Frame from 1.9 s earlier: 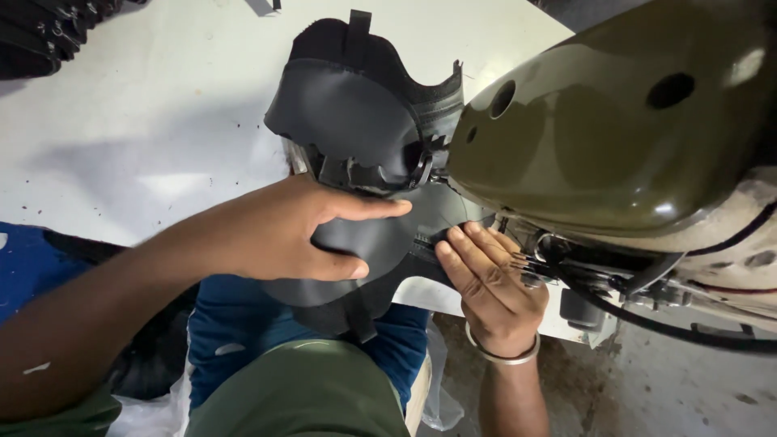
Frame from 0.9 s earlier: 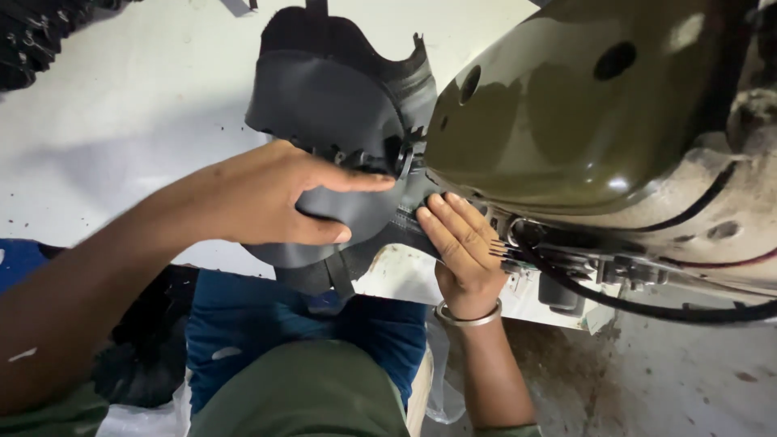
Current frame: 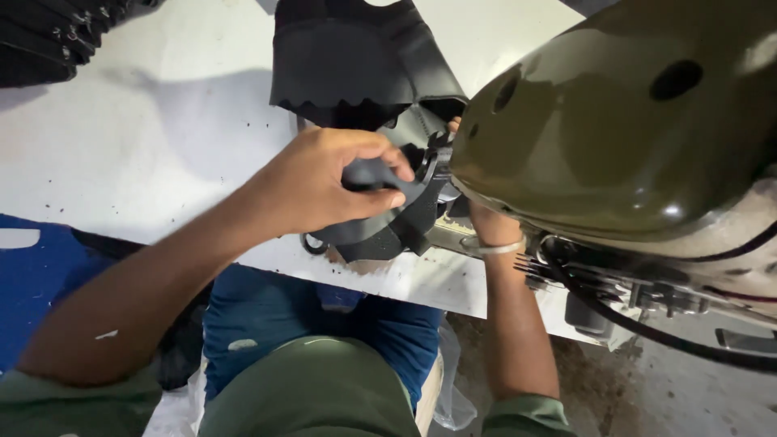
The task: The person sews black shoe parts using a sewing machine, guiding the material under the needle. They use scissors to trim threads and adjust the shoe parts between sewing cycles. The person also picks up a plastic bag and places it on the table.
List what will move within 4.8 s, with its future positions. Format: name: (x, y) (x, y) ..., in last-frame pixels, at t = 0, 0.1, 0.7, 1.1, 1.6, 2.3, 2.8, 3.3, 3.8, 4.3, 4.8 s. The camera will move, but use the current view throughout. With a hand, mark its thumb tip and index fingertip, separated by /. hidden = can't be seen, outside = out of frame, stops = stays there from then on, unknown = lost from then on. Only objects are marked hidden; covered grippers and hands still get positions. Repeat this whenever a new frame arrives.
black shoe upper: (352, 61) (352, 61) (352, 61) (352, 61) (352, 61) (352, 61) (352, 61) (352, 61) (152, 118) (134, 106) hidden
black shoe upper: (382, 188) (386, 183) (408, 178) (394, 162) (411, 159) (413, 132) (395, 113) (383, 72) stops
metal scissors: (313, 237) (313, 237) (313, 237) (313, 237) (313, 237) hidden hidden (345, 243) (332, 241) (350, 255) (343, 225)
left hand: (397, 205)/(406, 178) (404, 203)/(408, 179) (419, 207)/(409, 145) (393, 174)/(396, 116) (415, 171)/(434, 110) (413, 144)/(401, 88) (407, 130)/(383, 70) (259, 118)/(194, 70) (247, 172)/(222, 156) (223, 240)/(191, 225) (83, 82)/(7, 60)
right hand: (464, 160)/(464, 136) (459, 145)/(453, 118) (433, 134)/(429, 102) (460, 179)/(461, 154) (418, 230)/(437, 243) (452, 164)/(491, 127) (475, 197)/(500, 175) (363, 259)/(370, 237) (334, 302)/(342, 290) (345, 260)/(352, 264) (347, 259)/(363, 247)

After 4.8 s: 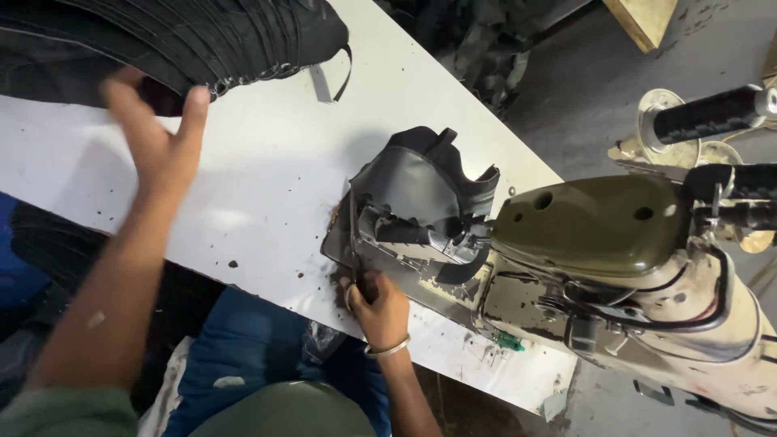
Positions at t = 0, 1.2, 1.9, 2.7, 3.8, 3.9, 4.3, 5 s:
black shoe upper: (109, 75) (340, 236) (342, 238) (347, 238) (338, 225) (345, 230) (352, 232) (352, 236)
gray curved heel patch: (464, 267) (464, 267) (464, 267) (464, 267) (541, 289) (501, 287) (453, 291) (459, 337)
metal scissors: (356, 255) (391, 202) stops
left hand: (193, 97)/(144, 67) (357, 296)/(359, 278) (363, 298)/(366, 271) (371, 302)/(375, 279) (354, 287)/(349, 264) (360, 289)/(355, 264) (364, 292)/(362, 270) (369, 292)/(366, 280)
right hand: (350, 287)/(365, 279) (438, 295)/(440, 297) (388, 297)/(401, 288) (402, 297)/(399, 289) (526, 303)/(521, 296) (513, 334)/(490, 299) (453, 313)/(457, 302) (465, 350)/(466, 339)

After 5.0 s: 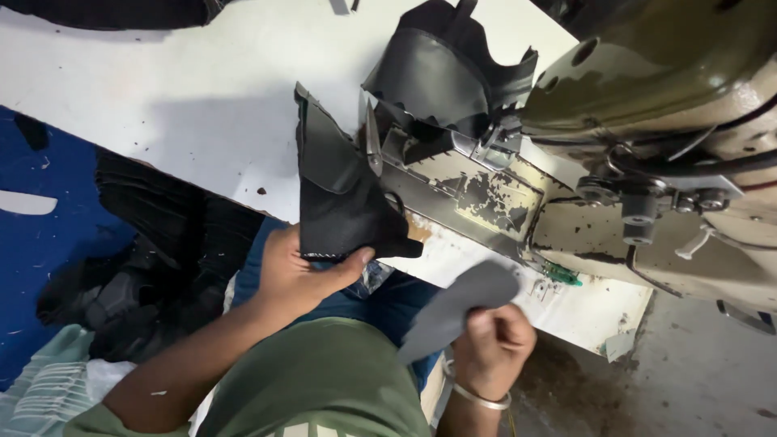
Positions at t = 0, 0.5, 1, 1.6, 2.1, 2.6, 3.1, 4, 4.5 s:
black shoe upper: (340, 194) (339, 202) (351, 188) (361, 174) (351, 182) (356, 182) (369, 201) (360, 199) (402, 255)
gray curved heel patch: (459, 306) (441, 289) (352, 276) (370, 267) (368, 248) (364, 239) (361, 251) (346, 238) (350, 268)
left hand: (363, 256)/(359, 243) (363, 264)/(363, 251) (359, 283)/(356, 257) (364, 265)/(374, 251) (399, 271)/(398, 264) (387, 268)/(387, 262) (372, 273)/(372, 256) (369, 267)/(371, 232) (368, 324)/(376, 253)
right hand: (479, 315)/(480, 303) (464, 293)/(469, 280) (388, 281)/(429, 289) (406, 266)/(439, 273) (423, 261)/(453, 279) (406, 266)/(435, 239) (389, 275)/(404, 213) (393, 281)/(413, 229) (453, 277)/(476, 242)

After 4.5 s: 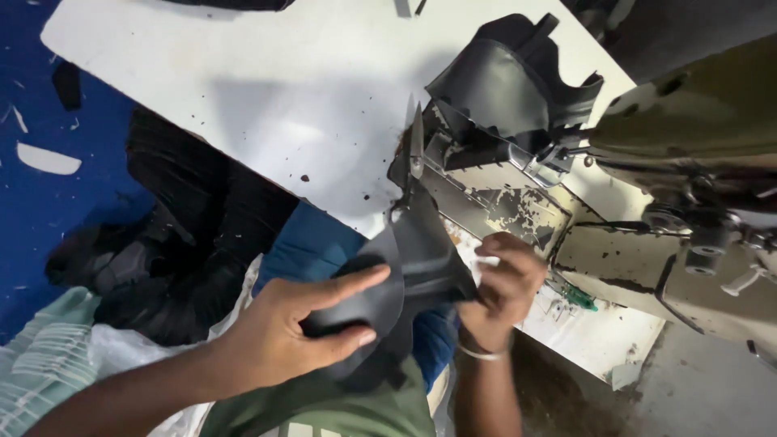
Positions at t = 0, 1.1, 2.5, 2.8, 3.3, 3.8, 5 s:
black shoe upper: (407, 273) (440, 227) (454, 184) (459, 176) (461, 169) (464, 176) (438, 129)
gray curved heel patch: (364, 297) (422, 209) (438, 186) (446, 185) (447, 168) (461, 159) (444, 138)
left hand: (365, 341)/(381, 269) (465, 236)/(510, 185) (494, 198)/(488, 163) (499, 200)/(497, 153) (482, 176)/(506, 141) (493, 175)/(517, 122) (461, 161)/(443, 110)
right hand: (455, 300)/(481, 266) (529, 254)/(523, 221) (520, 145)/(528, 107) (510, 144)/(513, 111) (500, 239)/(549, 213) (484, 234)/(495, 239) (500, 192)/(542, 181)

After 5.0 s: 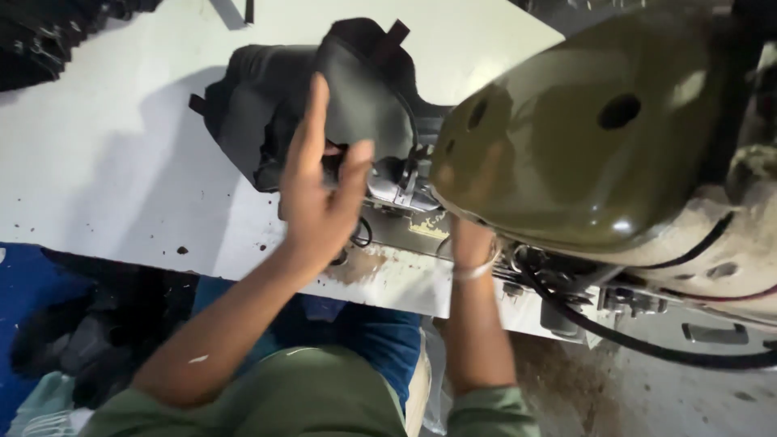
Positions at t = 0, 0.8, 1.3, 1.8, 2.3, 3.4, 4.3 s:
black shoe upper: (255, 107) (219, 112) outside hidden hidden hidden hidden
black shoe upper: (364, 103) (497, 224) stops
gray curved heel patch: (362, 115) (502, 231) stops
metal scissors: (354, 231) (323, 238) (315, 230) (309, 224) hidden hidden (426, 314)
stack of black shoe uppers: hidden hidden hidden hidden (202, 235) (148, 197) outside
left hand: (358, 147)/(318, 90) (260, 170)/(238, 152) (165, 246)/(43, 191) (177, 297)/(163, 291) (252, 308)/(238, 311) (151, 188)/(102, 218) (60, 291)/outside
right hand: (452, 159)/(492, 139) (336, 293)/(349, 278) (335, 262)/(341, 253) (334, 256)/(334, 241) (247, 267)/(208, 255) (193, 257)/(177, 263) (159, 274)/(134, 236)

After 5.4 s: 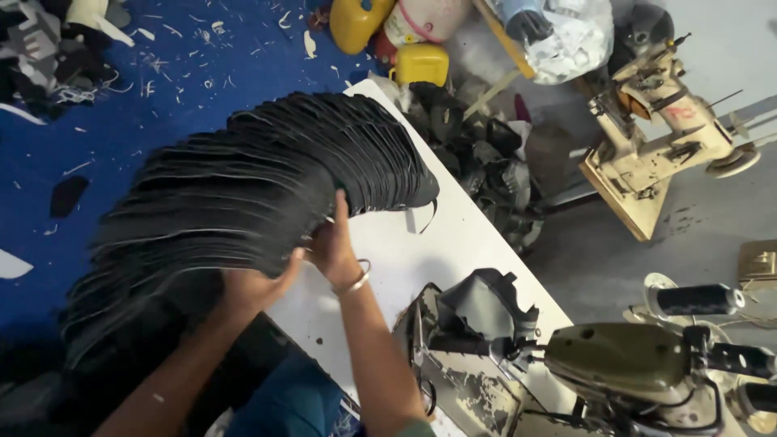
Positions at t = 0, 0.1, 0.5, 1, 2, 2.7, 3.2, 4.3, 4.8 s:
stack of black shoe uppers: (206, 225) (212, 234) (251, 195) hidden hidden hidden hidden hidden hidden
left hand: (301, 256)/(290, 239) (305, 261)/(299, 243) (352, 243)/(339, 210) (329, 301)/(324, 288) outside outside outside outside outside
right hand: (299, 254)/(326, 195) (337, 231)/(312, 228) outside outside outside outside outside outside outside

